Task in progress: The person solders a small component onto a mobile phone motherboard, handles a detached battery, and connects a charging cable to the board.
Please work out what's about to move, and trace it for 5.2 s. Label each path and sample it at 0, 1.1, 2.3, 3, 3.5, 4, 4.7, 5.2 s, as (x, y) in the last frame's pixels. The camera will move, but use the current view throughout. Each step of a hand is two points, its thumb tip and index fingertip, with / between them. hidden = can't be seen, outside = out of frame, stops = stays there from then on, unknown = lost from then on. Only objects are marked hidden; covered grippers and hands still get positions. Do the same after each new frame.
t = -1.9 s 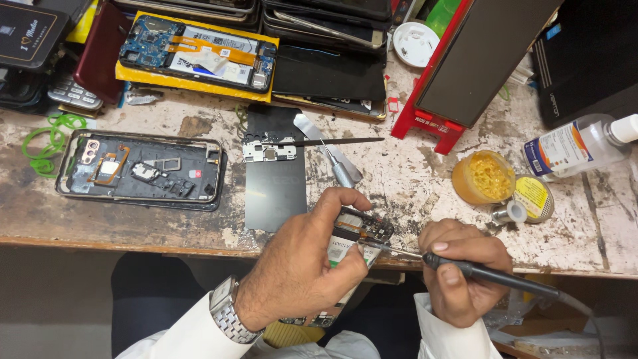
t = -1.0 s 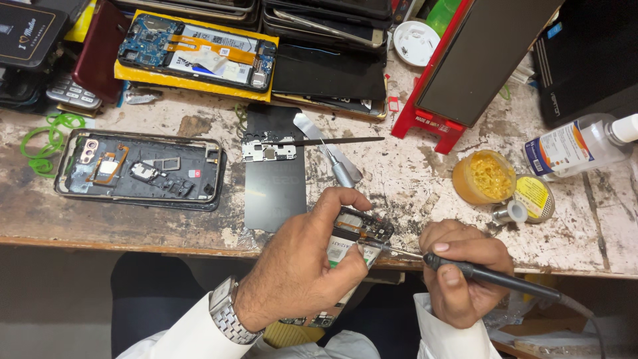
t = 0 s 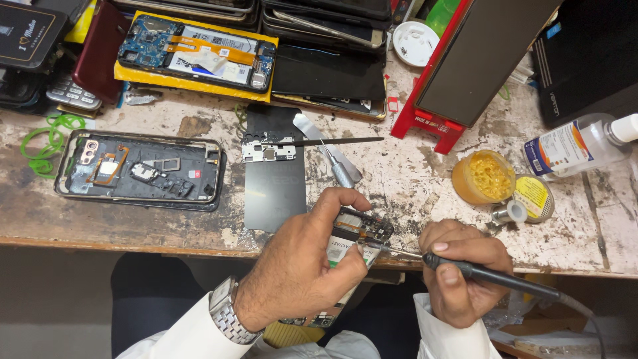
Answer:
right hand: (445, 268)/(446, 250) (447, 268)/(450, 250) (446, 268)/(447, 250) (458, 280)/(462, 257) (447, 273)/(449, 253) (450, 275)/(452, 254) (447, 273)/(449, 253) (452, 276)/(454, 256)

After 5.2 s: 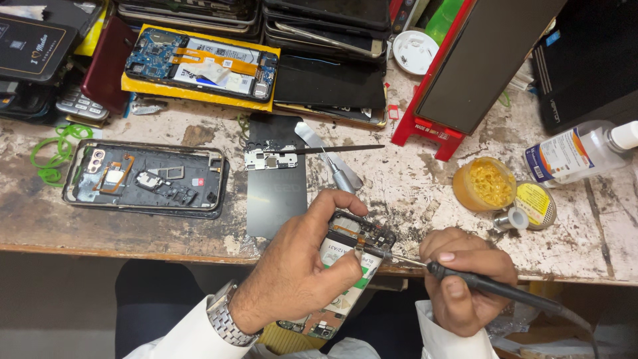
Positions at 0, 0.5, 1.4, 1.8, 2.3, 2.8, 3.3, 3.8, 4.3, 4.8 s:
black-handled soldering iron: (476, 281) (471, 281) (536, 282) (506, 275) (555, 291) (570, 209) (558, 239) (486, 285) (469, 289) (467, 287)
left hand: (352, 260)/(359, 210) (354, 261)/(358, 211) (348, 255)/(350, 204) (349, 256)/(352, 198) (345, 260)/(344, 211) (342, 260)/(345, 213) (336, 264)/(335, 219) (351, 260)/(353, 210) stops
right hand: (451, 280)/(453, 260) (443, 277)/(446, 260) (524, 281)/(541, 267) (477, 266)/(491, 255) (539, 276)/(565, 273) (528, 193)/(538, 189) (555, 235)/(556, 221) (470, 292)/(473, 271) (440, 295)/(445, 273) (435, 294)/(441, 272)

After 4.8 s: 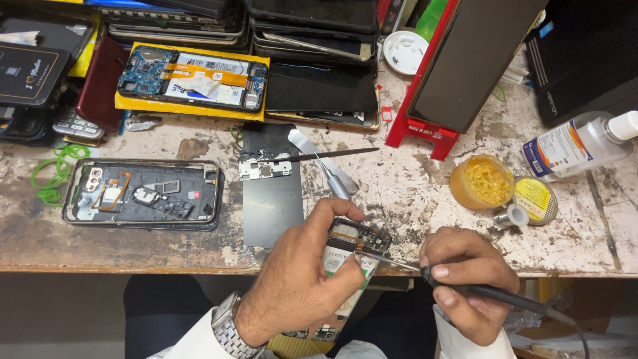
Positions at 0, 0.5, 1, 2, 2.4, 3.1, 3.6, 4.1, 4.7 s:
right hand: (438, 294)/(442, 272) (438, 293)/(441, 271) (434, 283)/(439, 263) (437, 281)/(441, 263) (433, 278)/(440, 263) (435, 283)/(440, 263) (433, 281)/(439, 263) (440, 284)/(445, 265) (434, 280)/(438, 268)

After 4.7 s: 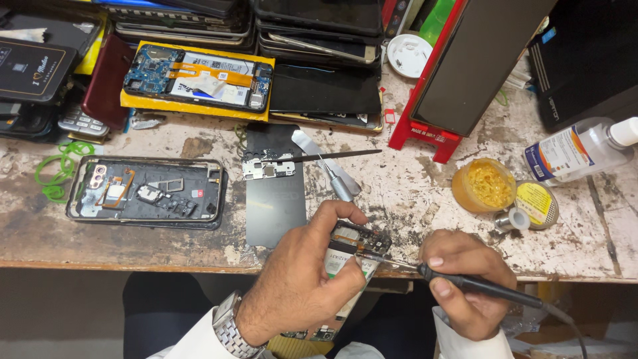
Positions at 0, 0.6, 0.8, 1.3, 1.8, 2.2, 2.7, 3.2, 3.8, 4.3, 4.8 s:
black-handled soldering iron: (467, 282) (466, 282) (466, 282) (468, 283) (466, 284) (467, 283) (470, 282) (467, 281) (463, 282) (519, 307) (554, 308)
right hand: (436, 282)/(440, 270) (436, 283)/(441, 266) (436, 284)/(439, 270) (439, 286)/(443, 266) (436, 286)/(440, 268) (439, 287)/(442, 267) (440, 286)/(443, 266) (437, 284)/(441, 265) (435, 284)/(439, 267) (486, 306)/(494, 288) (534, 289)/(554, 286)

